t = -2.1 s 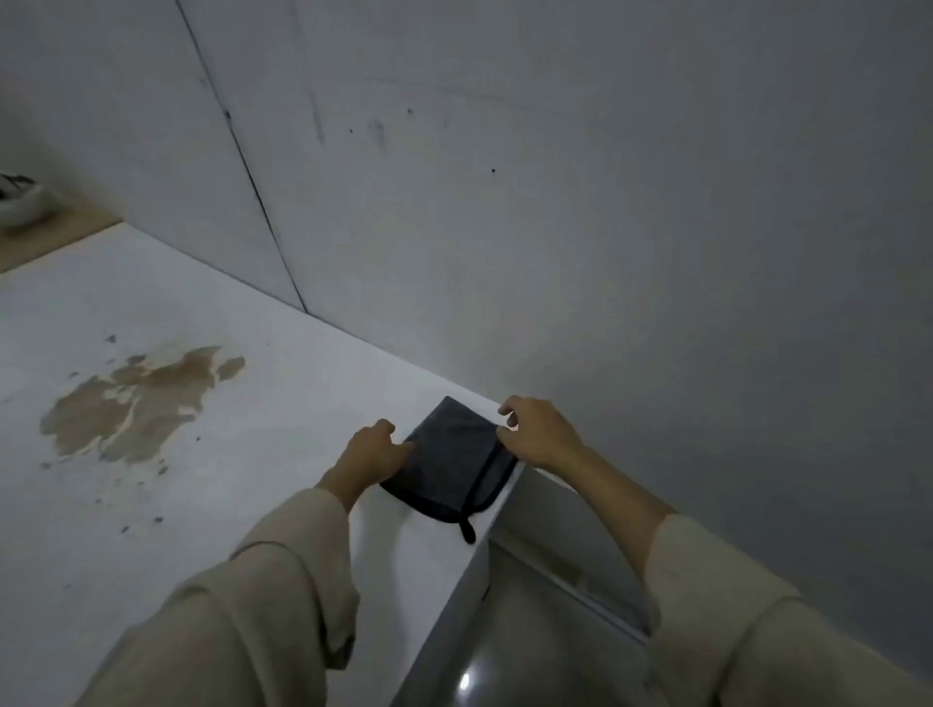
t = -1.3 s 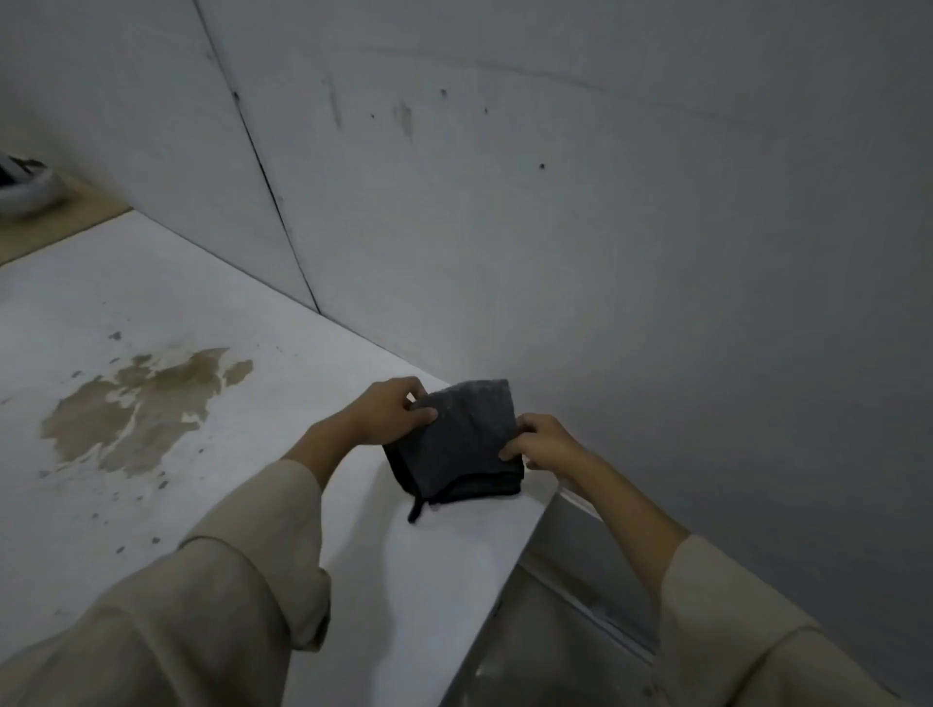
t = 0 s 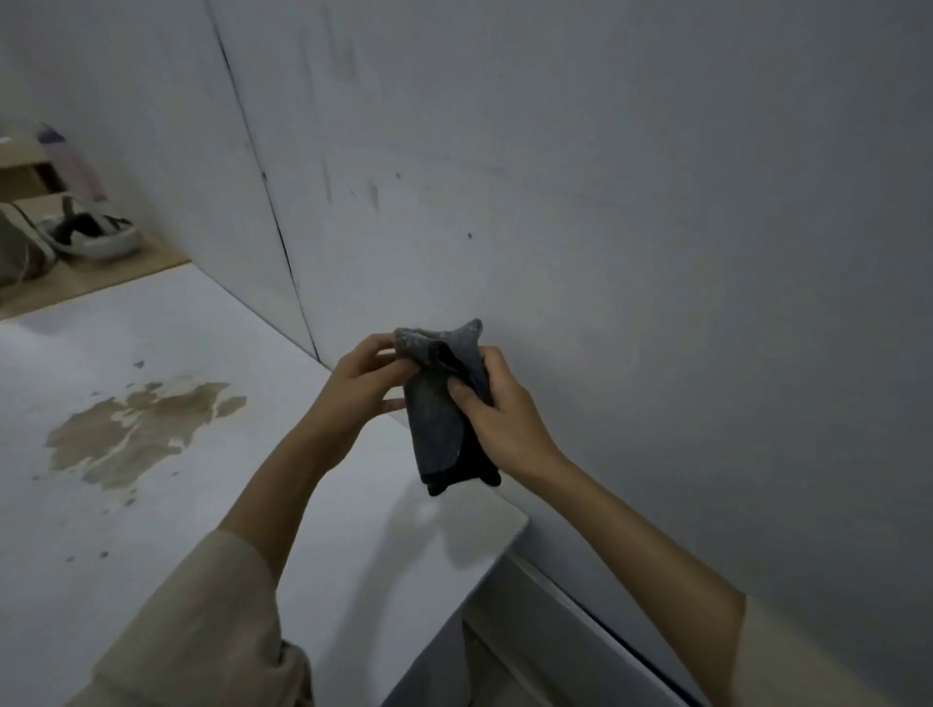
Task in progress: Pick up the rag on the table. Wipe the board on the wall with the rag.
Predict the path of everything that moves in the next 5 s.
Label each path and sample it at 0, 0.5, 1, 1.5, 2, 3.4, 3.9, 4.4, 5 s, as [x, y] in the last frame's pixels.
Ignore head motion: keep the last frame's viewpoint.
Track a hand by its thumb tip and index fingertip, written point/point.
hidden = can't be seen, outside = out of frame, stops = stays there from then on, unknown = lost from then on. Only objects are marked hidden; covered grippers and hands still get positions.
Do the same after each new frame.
dark gray rag: [445, 408] [530, 536] hidden hidden hidden hidden hidden hidden hidden
left hand: [416, 357]/[423, 341] [496, 488]/[478, 463] outside unknown
right hand: [451, 370]/[449, 357] [534, 507]/[533, 482] outside unknown

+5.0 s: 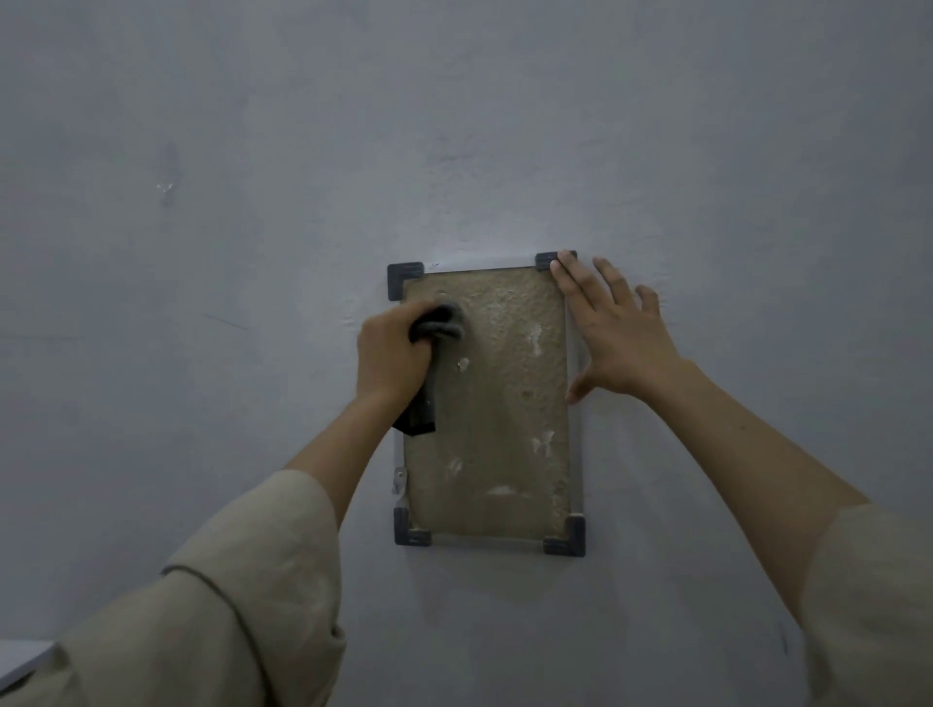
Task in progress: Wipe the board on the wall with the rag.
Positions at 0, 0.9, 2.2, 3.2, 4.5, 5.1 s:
dark gray rag: [427, 347] [416, 330] [431, 347] [474, 340] [465, 367] [458, 358]
left hand: [415, 328]/[442, 294] [394, 308]/[413, 273] [415, 329]/[437, 291] [458, 315]/[484, 278] [453, 340]/[482, 305] [439, 331]/[467, 295]

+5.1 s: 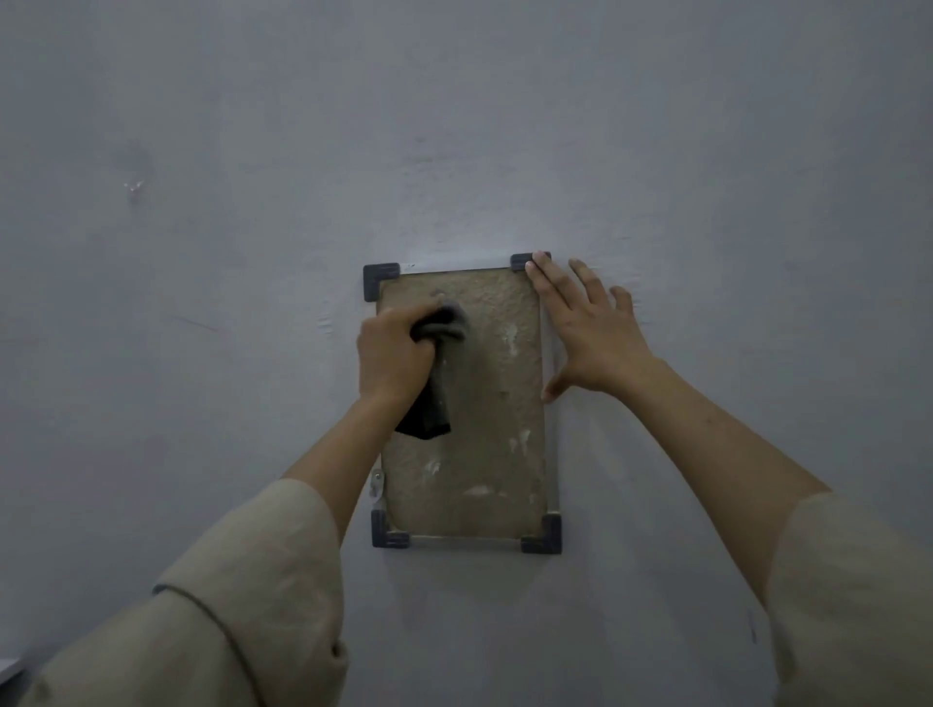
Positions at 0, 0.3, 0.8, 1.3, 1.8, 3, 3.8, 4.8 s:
dark gray rag: [434, 359] [400, 363] [388, 367] [399, 385] [386, 345] [484, 337] [467, 372] [480, 409]
left hand: [415, 332]/[443, 295] [373, 337]/[392, 294] [371, 344]/[397, 305] [380, 364]/[405, 324] [366, 321]/[390, 284] [476, 303]/[514, 271] [449, 343]/[482, 304] [477, 369]/[514, 339]

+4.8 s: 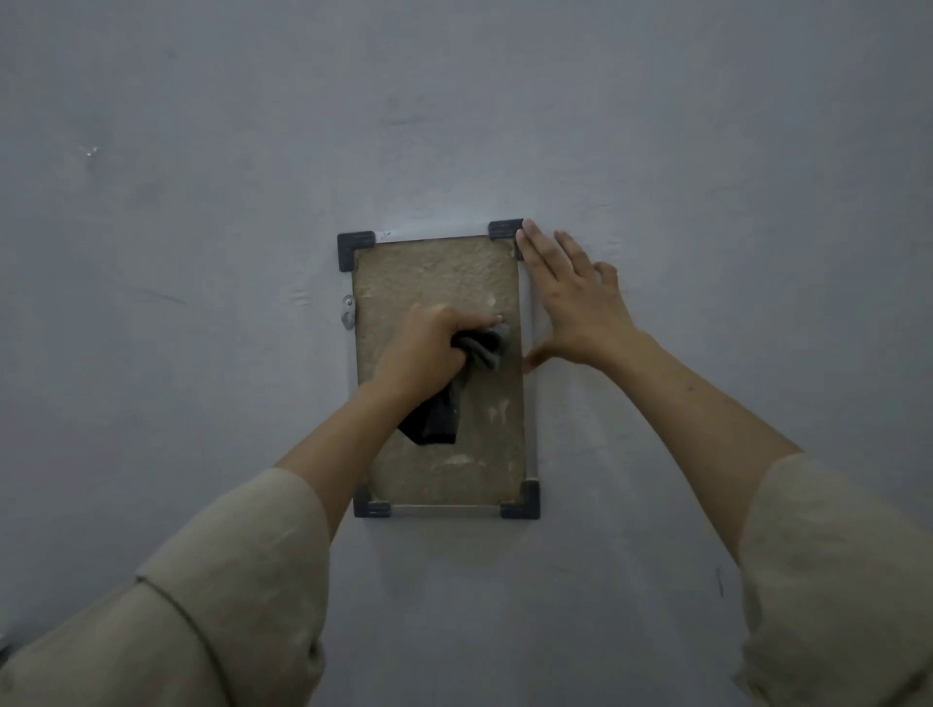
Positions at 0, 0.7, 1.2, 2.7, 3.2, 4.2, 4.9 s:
dark gray rag: [458, 379] [456, 340] [465, 308] [442, 333] [440, 370] [465, 327] [439, 352]
left hand: [454, 338]/[492, 308] [443, 305]/[485, 275] [452, 280]/[487, 249] [428, 298]/[463, 259] [440, 331]/[486, 307] [454, 288]/[495, 257] [430, 314]/[473, 283]

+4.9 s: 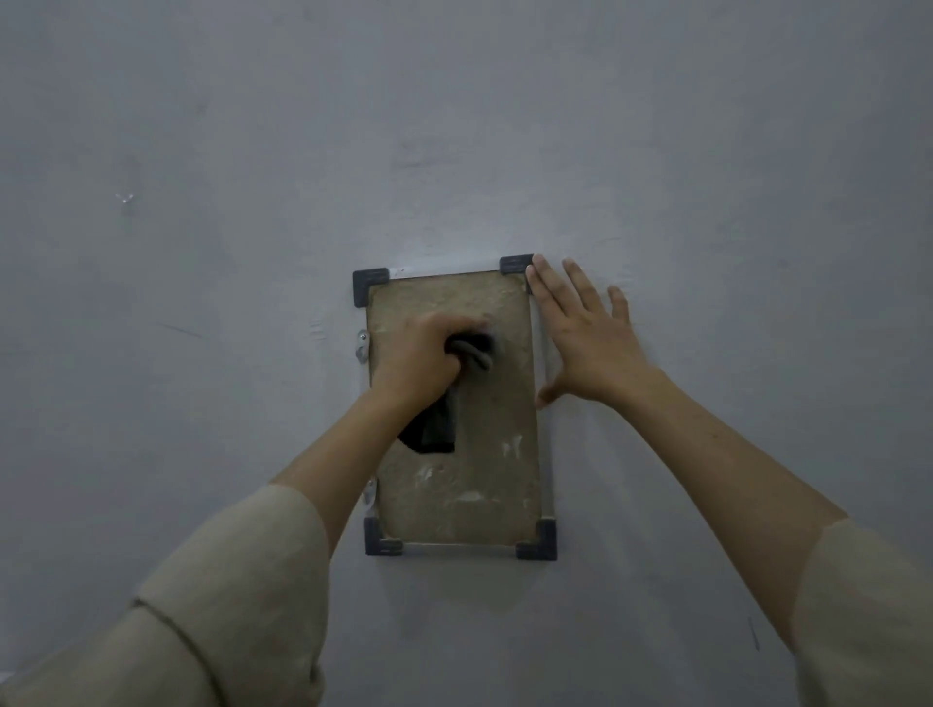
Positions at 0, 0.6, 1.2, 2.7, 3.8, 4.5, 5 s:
dark gray rag: [452, 386] [413, 366] [417, 422] [372, 393] [382, 442] [394, 404] [427, 410]
left hand: [443, 348]/[485, 318] [388, 329]/[416, 292] [401, 399]/[436, 358] [345, 371]/[372, 328] [361, 424]/[392, 382] [369, 379]/[392, 336] [411, 377]/[435, 336]

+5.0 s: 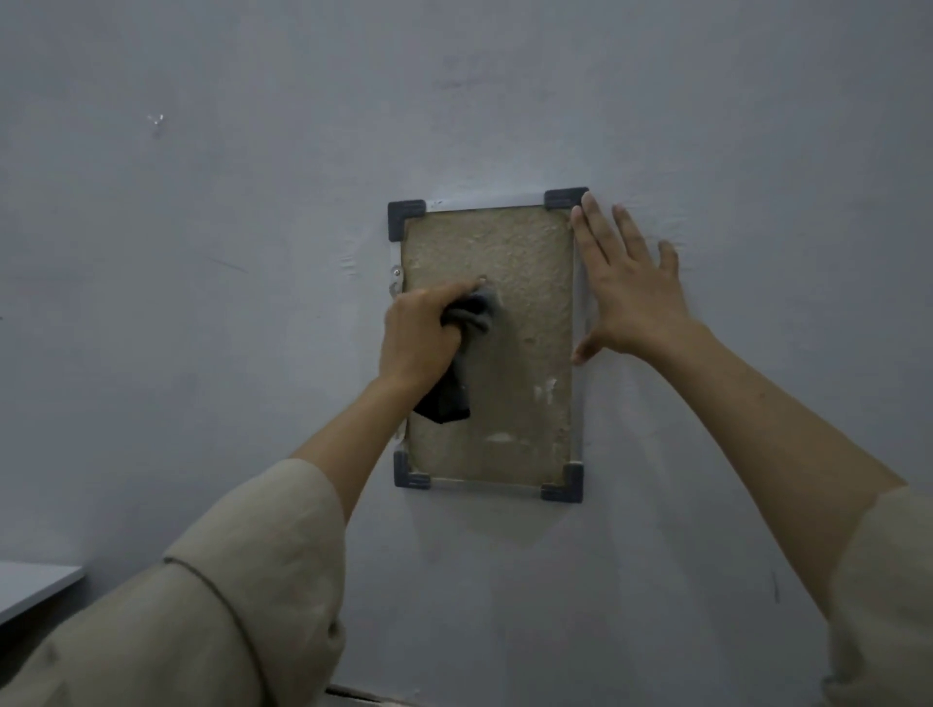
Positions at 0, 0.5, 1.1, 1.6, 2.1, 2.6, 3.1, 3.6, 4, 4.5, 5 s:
dark gray rag: [461, 350] [469, 360] [499, 349] [558, 320] [558, 372] [579, 341] [576, 388] [580, 395] [572, 422] [565, 414] [542, 403]
left hand: [446, 315]/[472, 273] [457, 310]/[468, 289] [439, 276]/[430, 260] [422, 440]/[408, 310] [414, 440]/[405, 313] stops
right hand: [566, 362]/[581, 206] [567, 330]/[576, 212] [441, 356]/[490, 294] [585, 306]/[560, 290] [589, 354]/[553, 338] [600, 331]/[564, 304] [595, 383]/[559, 365] [595, 369]/[552, 354] [580, 396]/[539, 385] [571, 385]/[539, 369] [546, 372]/[527, 355]

